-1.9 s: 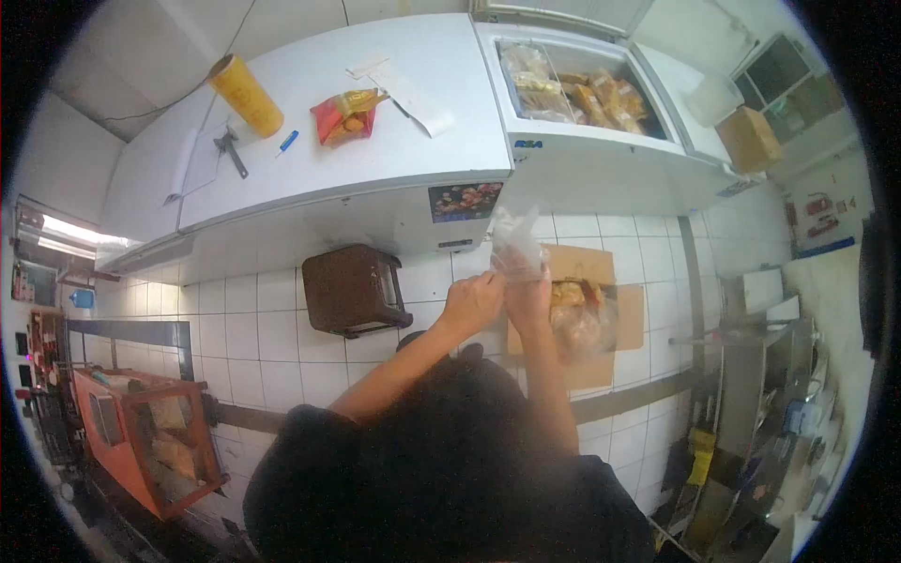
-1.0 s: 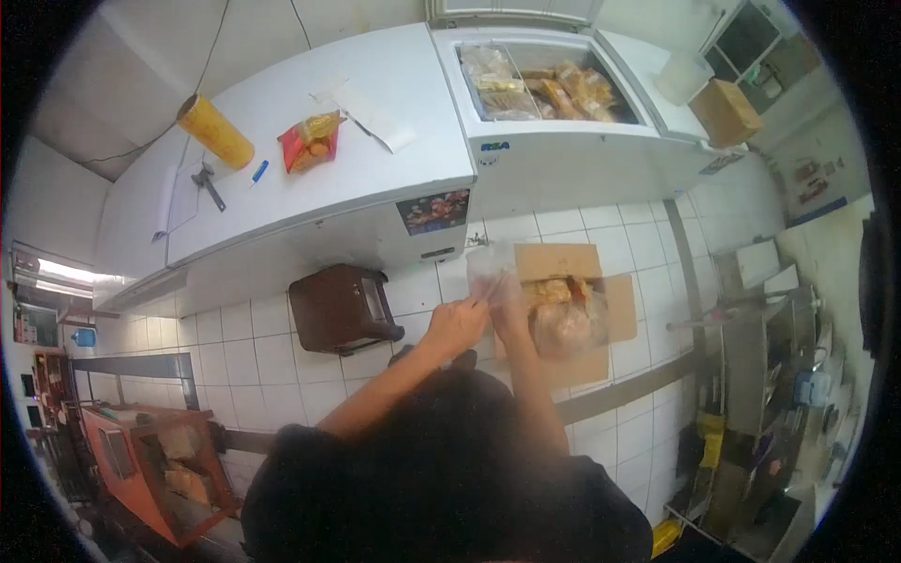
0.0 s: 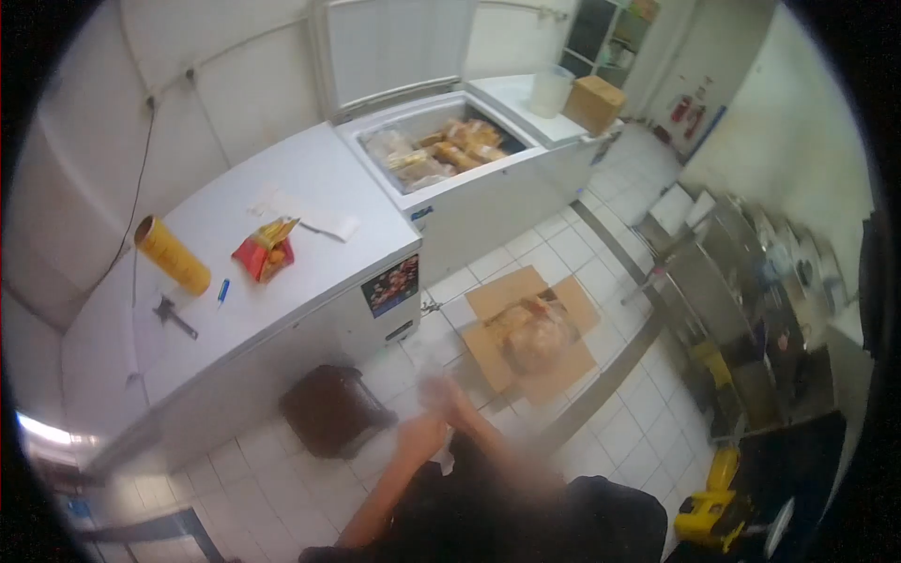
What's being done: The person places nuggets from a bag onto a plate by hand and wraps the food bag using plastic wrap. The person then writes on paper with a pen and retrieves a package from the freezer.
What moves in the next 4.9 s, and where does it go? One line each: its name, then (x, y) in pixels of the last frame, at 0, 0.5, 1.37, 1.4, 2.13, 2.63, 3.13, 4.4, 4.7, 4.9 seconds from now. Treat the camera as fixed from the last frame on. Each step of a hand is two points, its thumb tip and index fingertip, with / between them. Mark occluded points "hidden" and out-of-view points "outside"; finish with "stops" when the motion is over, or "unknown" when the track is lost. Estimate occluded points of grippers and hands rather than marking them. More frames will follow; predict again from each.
pink plastic plate: hidden hidden hidden hidden hidden hidden (585, 87) (585, 87) (598, 95) (606, 100)
left hand: (443, 422)/(436, 424) (541, 457)/(533, 457) (754, 386)/(755, 381) (762, 378)/(763, 373) (736, 236)/(735, 235) (692, 182)/(690, 182) (685, 154)/(683, 155) (632, 97)/(630, 97) (587, 89)/(582, 87) (589, 89)/(586, 90)
right hand: (447, 372)/(424, 376) (547, 403)/(523, 410) (774, 350)/(765, 333) (779, 341)/(770, 325) (731, 222)/(722, 221) (685, 178)/(678, 179) (668, 148)/(664, 144) (615, 96)/(609, 99) (624, 109)/(621, 109) (628, 106)/(625, 107)

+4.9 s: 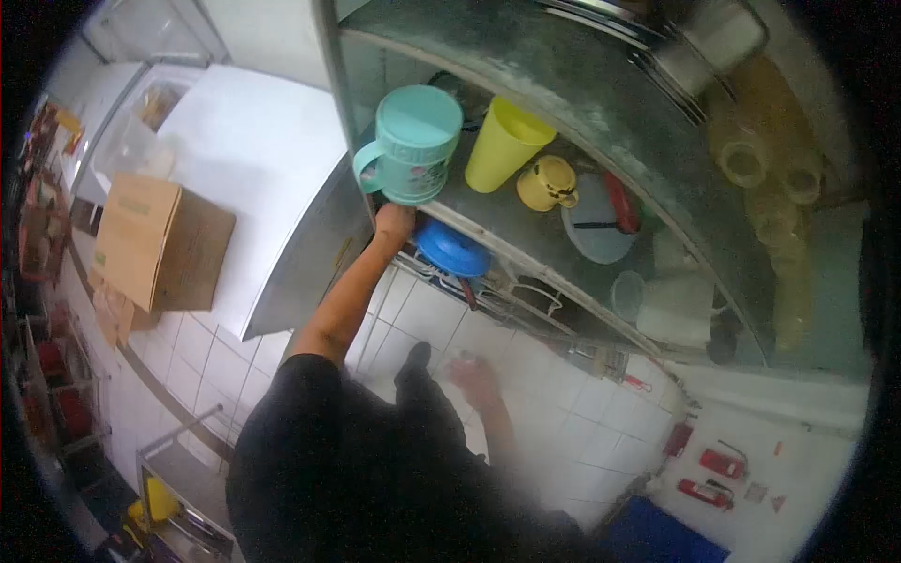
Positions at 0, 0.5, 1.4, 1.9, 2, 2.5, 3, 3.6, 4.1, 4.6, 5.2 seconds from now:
pink plastic plate: (316, 280) (230, 360) (81, 366) (54, 367) (50, 363) (39, 340) (30, 301) (36, 212) (52, 172) (57, 160) (58, 136)
red and gold nugget bag: (73, 142) (73, 142) (73, 142) (73, 142) (73, 142) (73, 142) (73, 142) (73, 142) (73, 142) (68, 134) (61, 127)
left hand: (410, 224)/(405, 219) (227, 395)/(226, 380) (90, 388)/(94, 381) (62, 382)/(66, 378) (58, 377)/(62, 373) (46, 356)/(50, 353) (35, 311)/(40, 309) (41, 216)/(47, 214) (58, 180)/(62, 177) (64, 169)/(67, 168) (63, 155)/(64, 157)
right hand: (455, 376)/(447, 367) (304, 324)/(281, 334) (84, 354)/(97, 365) (59, 360)/(70, 371) (56, 355)/(66, 365) (44, 319)/(49, 329) (48, 278)/(51, 284) (50, 207)/(55, 206) (57, 149)/(58, 141) (60, 124)/(62, 124) (53, 122)/(55, 118)

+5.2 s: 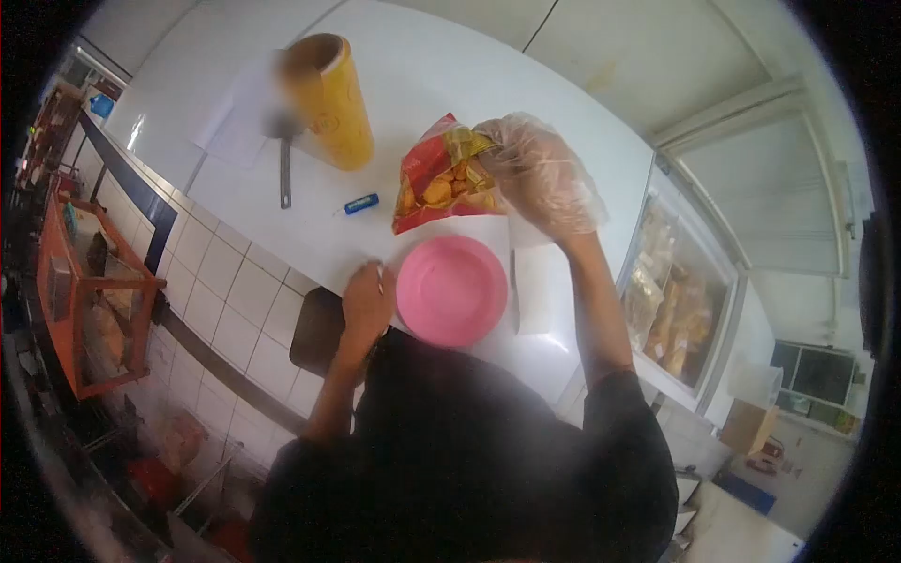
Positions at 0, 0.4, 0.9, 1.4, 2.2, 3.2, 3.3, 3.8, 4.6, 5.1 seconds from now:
red and gold nugget bag: (445, 177) (441, 273) (423, 274) (427, 265) (415, 262) (371, 218) (364, 214) (348, 232) (383, 246) (389, 239)
left hand: (389, 273)/(380, 271) (410, 216)/(451, 233) (415, 256)/(411, 233) (400, 237)/(403, 229) (382, 253)/(387, 230) (327, 201)/(344, 187) (324, 200)/(341, 186) (310, 234)/(329, 212) (372, 246)/(337, 211) (359, 215)/(357, 223)
right hand: (481, 153)/(481, 133) (487, 278)/(483, 239) (478, 318)/(475, 300) (487, 292)/(490, 283) (493, 288)/(488, 280) (453, 235)/(455, 221) (451, 224)/(451, 209) (435, 180)/(439, 176) (446, 227)/(451, 225) (389, 263)/(379, 247)

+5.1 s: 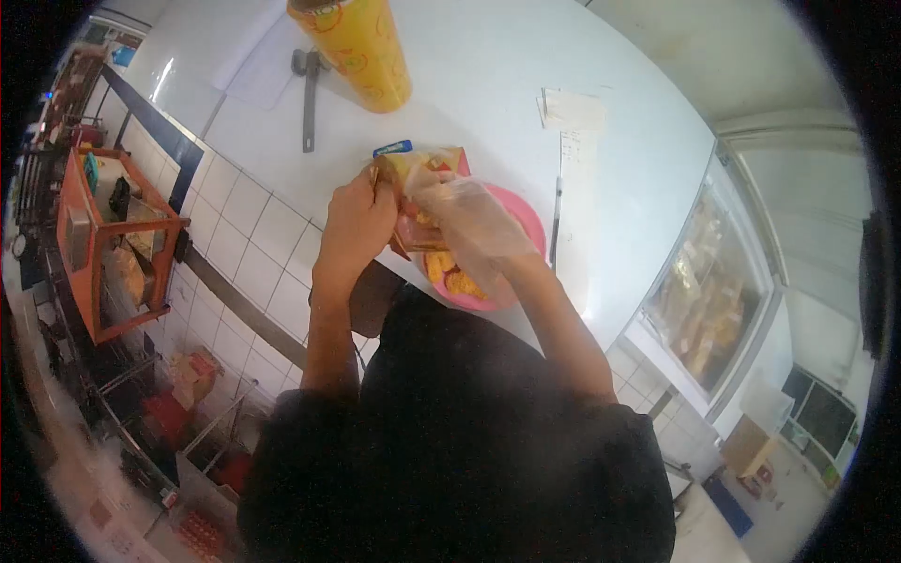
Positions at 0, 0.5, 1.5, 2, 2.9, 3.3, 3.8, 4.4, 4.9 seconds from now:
red and gold nugget bag: (420, 194) (419, 194) (427, 178) stops
left hand: (384, 170)/(382, 177) (377, 180)/(368, 154) (387, 144)/(379, 151) (387, 143)/(388, 144) (394, 147)/(392, 150) stops
right hand: (415, 230)/(404, 209) (478, 219)/(475, 199) (510, 202)/(512, 204) (461, 251)/(462, 238) (484, 208)/(477, 200) (443, 264)/(443, 252) (461, 253)/(462, 238) (479, 244)/(495, 226) (489, 241)/(499, 234)

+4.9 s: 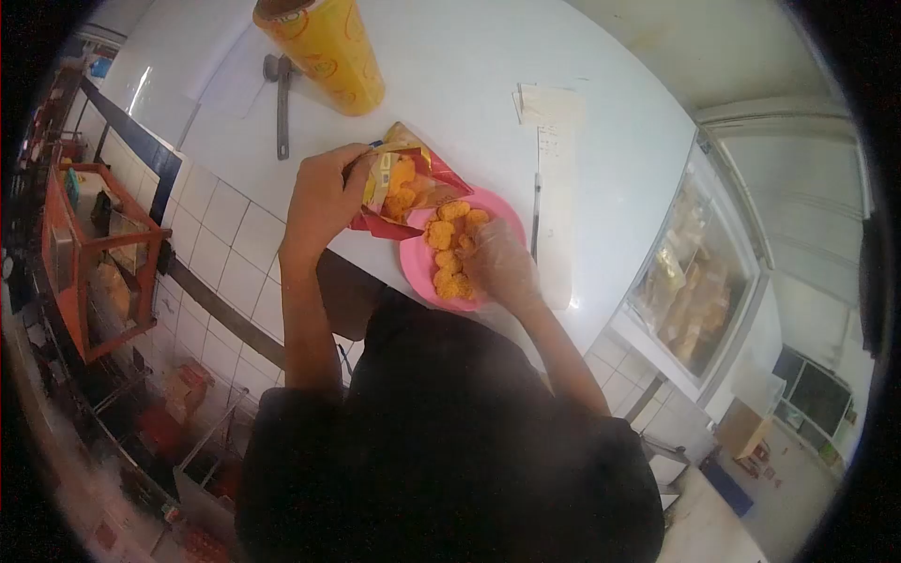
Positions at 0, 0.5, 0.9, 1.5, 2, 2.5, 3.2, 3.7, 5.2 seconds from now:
right hand: (468, 243)/(478, 235) (456, 202)/(445, 192) (478, 236)/(476, 216) (492, 248)/(485, 234) (473, 259)/(466, 248) (411, 200)/(412, 176) (437, 235)/(445, 208) (449, 243)/(451, 214) (451, 218)/(444, 192)

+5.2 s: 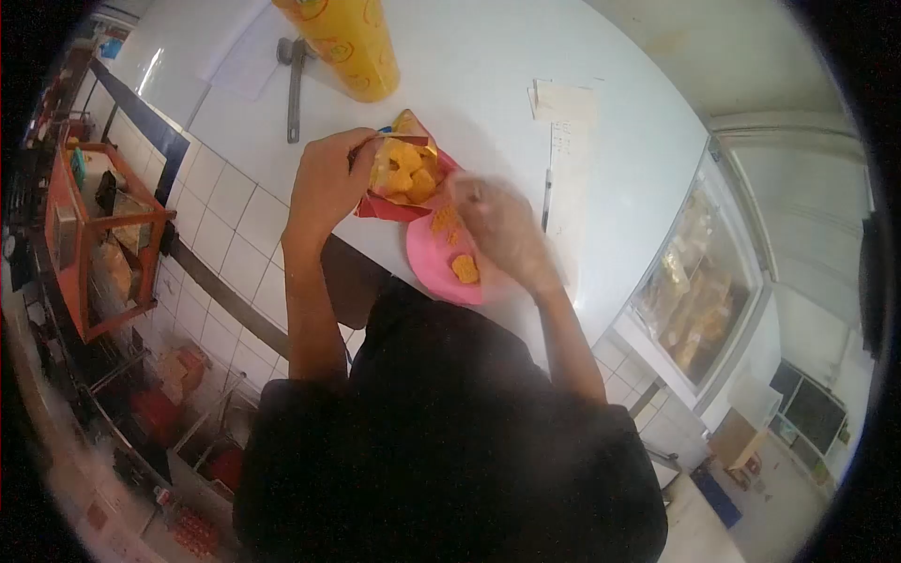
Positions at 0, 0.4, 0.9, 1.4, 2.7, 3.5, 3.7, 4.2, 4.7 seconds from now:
red and gold nugget bag: (404, 172) (411, 171) (399, 173) (406, 172) (404, 176) (413, 158) (415, 160) (382, 158) (358, 344)
pile of chicken nuggets: (404, 170) (404, 170) (404, 170) (404, 170) hidden (395, 163) (391, 165) (380, 170) (361, 390)
left hand: (373, 141)/(374, 138) (379, 140)/(380, 138) (372, 146)/(375, 140) (368, 146)/(370, 142) (338, 151)/(338, 149) (410, 192)/(392, 134) (390, 171)/(391, 147) (346, 149)/(352, 136) (318, 325)/(315, 309)
right hand: (461, 208)/(456, 182) (480, 255)/(478, 239) (427, 191)/(432, 172) (475, 248)/(481, 234) (465, 176)/(460, 156) (453, 161)/(461, 148) (443, 169)/(449, 152) (441, 178)/(468, 166) (416, 345)/(410, 334)

